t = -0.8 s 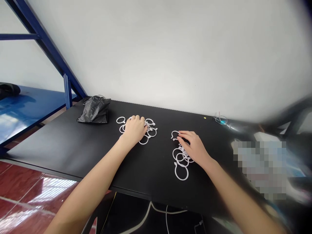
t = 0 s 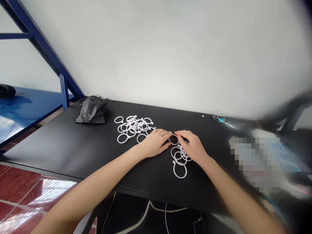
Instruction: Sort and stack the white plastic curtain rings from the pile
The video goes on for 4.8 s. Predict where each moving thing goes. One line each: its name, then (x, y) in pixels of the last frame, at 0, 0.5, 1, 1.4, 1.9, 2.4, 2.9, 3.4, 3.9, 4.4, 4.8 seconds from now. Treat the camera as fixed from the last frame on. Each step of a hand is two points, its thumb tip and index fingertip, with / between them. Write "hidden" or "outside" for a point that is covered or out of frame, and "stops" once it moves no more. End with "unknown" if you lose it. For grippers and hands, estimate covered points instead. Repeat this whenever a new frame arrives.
white plastic curtain ring: (174, 139) (174, 137) (177, 136) (176, 136) (133, 121) (131, 123) hidden hidden hidden hidden hidden
white plastic curtain ring: (180, 170) (180, 170) (180, 170) (180, 170) (180, 170) (180, 170) (180, 170) (177, 162) (176, 148) (170, 156) (173, 148)
white plastic curtain ring: hidden hidden hidden hidden hidden hidden hidden hidden hidden (168, 145) (169, 139)
white plastic curtain ring: hidden hidden hidden hidden hidden hidden (193, 154) (191, 152) (189, 146) stops
left hand: (171, 143)/(174, 136) (169, 139)/(170, 139) (171, 137)/(173, 138) (170, 136)/(171, 137) (140, 124)/(141, 124) (131, 127)/(134, 127) (172, 151)/(175, 145) (172, 148)/(175, 143) (170, 142)/(174, 135) (168, 142)/(169, 144) (173, 135)/(170, 140)
right hand: (178, 136)/(173, 136) (175, 139)/(172, 134) (173, 140)/(175, 133) (173, 140)/(176, 131) (179, 134)/(179, 129) (181, 133)/(179, 129) (186, 137)/(182, 134) (182, 139)/(180, 137) (188, 127)/(189, 127) (190, 125)/(190, 125) (182, 131)/(182, 132)

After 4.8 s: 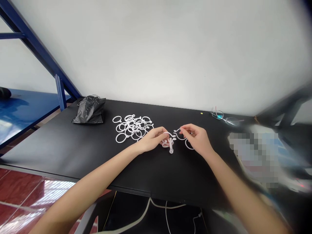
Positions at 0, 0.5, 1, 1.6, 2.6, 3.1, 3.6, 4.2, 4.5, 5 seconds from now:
white plastic curtain ring: (171, 146) (172, 143) (179, 140) (181, 140) (178, 136) (172, 138) (166, 132) (163, 130) (143, 125) hidden
white plastic curtain ring: (167, 136) (167, 134) (170, 136) (169, 135) (164, 151) stops
left hand: (171, 132)/(168, 138) (169, 129)/(172, 133) (172, 134)/(172, 137) (172, 136)/(168, 139) (169, 145)/(168, 150) (174, 146)/(175, 133) (171, 138)/(169, 128) (166, 133)/(164, 129) (149, 127)/(149, 121) (147, 128)/(147, 122)
right hand: (181, 129)/(180, 130) (174, 140)/(169, 134) (178, 135)/(178, 137) (178, 136)/(179, 138) (180, 131)/(178, 131) (175, 133)/(171, 131) (174, 136)/(172, 134) (174, 136)/(174, 127) (178, 132)/(178, 125) (176, 137)/(173, 135)

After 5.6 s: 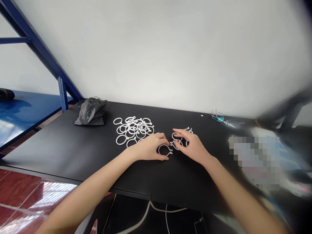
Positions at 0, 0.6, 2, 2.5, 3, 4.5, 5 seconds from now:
white plastic curtain ring: (164, 150) (165, 142) hidden hidden hidden hidden hidden
white plastic curtain ring: (177, 136) (176, 135) (175, 135) (172, 133) (168, 135) (144, 129) hidden
white plastic curtain ring: (177, 144) (177, 144) (177, 144) (177, 144) (177, 144) (169, 143) (170, 142)
left hand: (168, 160)/(170, 148) (170, 147)/(172, 140) (151, 128)/(151, 122) (171, 146)/(173, 130) (173, 142)/(172, 133) (147, 132)/(145, 125) (165, 139)/(165, 132)
right hand: (176, 142)/(173, 131) (174, 142)/(170, 140) (179, 141)/(171, 137) (174, 139)/(174, 141) (174, 139)/(175, 134) (173, 140)/(171, 138) (170, 145)/(170, 147)

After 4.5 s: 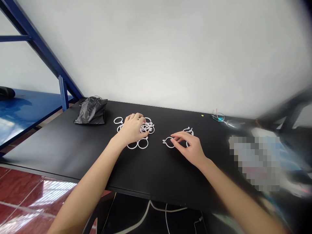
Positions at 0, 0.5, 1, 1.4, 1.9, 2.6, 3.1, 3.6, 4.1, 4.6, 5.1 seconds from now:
white plastic curtain ring: hidden hidden hidden hidden hidden (187, 133) (185, 134) (181, 134) (172, 137) (166, 134) (163, 134)
white plastic curtain ring: hidden hidden hidden hidden hidden (189, 136) (187, 137) (186, 141) (172, 148) (170, 141) (173, 145)
white plastic curtain ring: hidden hidden hidden hidden hidden (191, 146) (191, 146) (192, 151) (190, 154) stops
left hand: (147, 131)/(145, 124) (165, 139)/(165, 132) (175, 144)/(177, 136) (171, 142)/(172, 135) (171, 144)/(167, 141) (151, 121)/(146, 118) (148, 123)/(143, 120) (167, 135)/(168, 128) (172, 134)/(172, 139) (169, 128)/(167, 131) (164, 129)/(166, 129)
right hand: (173, 140)/(171, 137) (170, 145)/(170, 147) (171, 144)/(171, 147) (173, 141)/(171, 138) (174, 140)/(171, 140) (190, 127)/(190, 124) (186, 133)/(186, 130) (186, 131)/(185, 128) (176, 137)/(178, 132) (172, 141)/(172, 138) (173, 142)/(173, 141)

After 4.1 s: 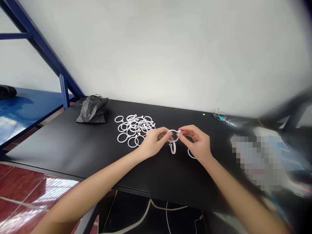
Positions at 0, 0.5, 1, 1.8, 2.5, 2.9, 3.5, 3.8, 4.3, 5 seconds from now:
white plastic curtain ring: (174, 136) (168, 133) (165, 133) (166, 136) (168, 137) (161, 132) hidden hidden hidden hidden
white plastic curtain ring: (173, 147) (172, 140) (174, 144) (175, 145) (175, 145) (175, 145) (173, 144) (173, 141) (169, 132) (169, 136)
left hand: (174, 133)/(174, 138) (170, 127)/(168, 130) (166, 128)/(167, 128) (169, 130)/(170, 132) (173, 137)/(172, 138) (168, 135)/(166, 129) (148, 121)/(145, 118) (169, 137)/(169, 125) (171, 137)/(174, 128) (173, 138)/(173, 136)
right hand: (178, 136)/(179, 131) (173, 140)/(174, 137) (174, 141)/(174, 140) (174, 138)/(172, 138) (176, 137)/(173, 136) (177, 136)/(175, 132) (177, 140)/(173, 137) (175, 137)/(175, 136) (177, 136)/(176, 132) (177, 138)/(176, 137)

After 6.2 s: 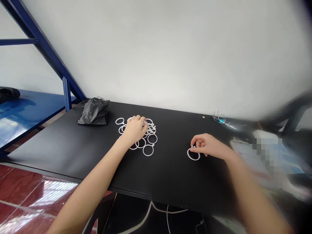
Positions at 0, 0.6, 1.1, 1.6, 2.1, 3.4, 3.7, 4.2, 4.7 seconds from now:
pile of white curtain rings: (139, 134) (139, 134) (139, 134) (139, 134) (139, 134) (160, 136) (170, 137) (172, 138) (170, 133)
white plastic curtain ring: (194, 154) (174, 142) (168, 138) (167, 139) hidden hidden hidden hidden hidden
left hand: (146, 123)/(146, 122) (177, 153)/(176, 141) (172, 142)/(171, 135) (173, 142)/(169, 137) (143, 129)/(141, 124) (165, 145)/(166, 124) (171, 148)/(173, 126) (164, 140)/(169, 138) (166, 134)/(165, 132)
right hand: (190, 149)/(194, 149) (175, 142)/(179, 144) (177, 142)/(174, 141) (176, 142)/(174, 137) (178, 137)/(177, 133) (166, 147)/(164, 127) (175, 148)/(174, 127) (179, 142)/(177, 141) (180, 137)/(182, 136)

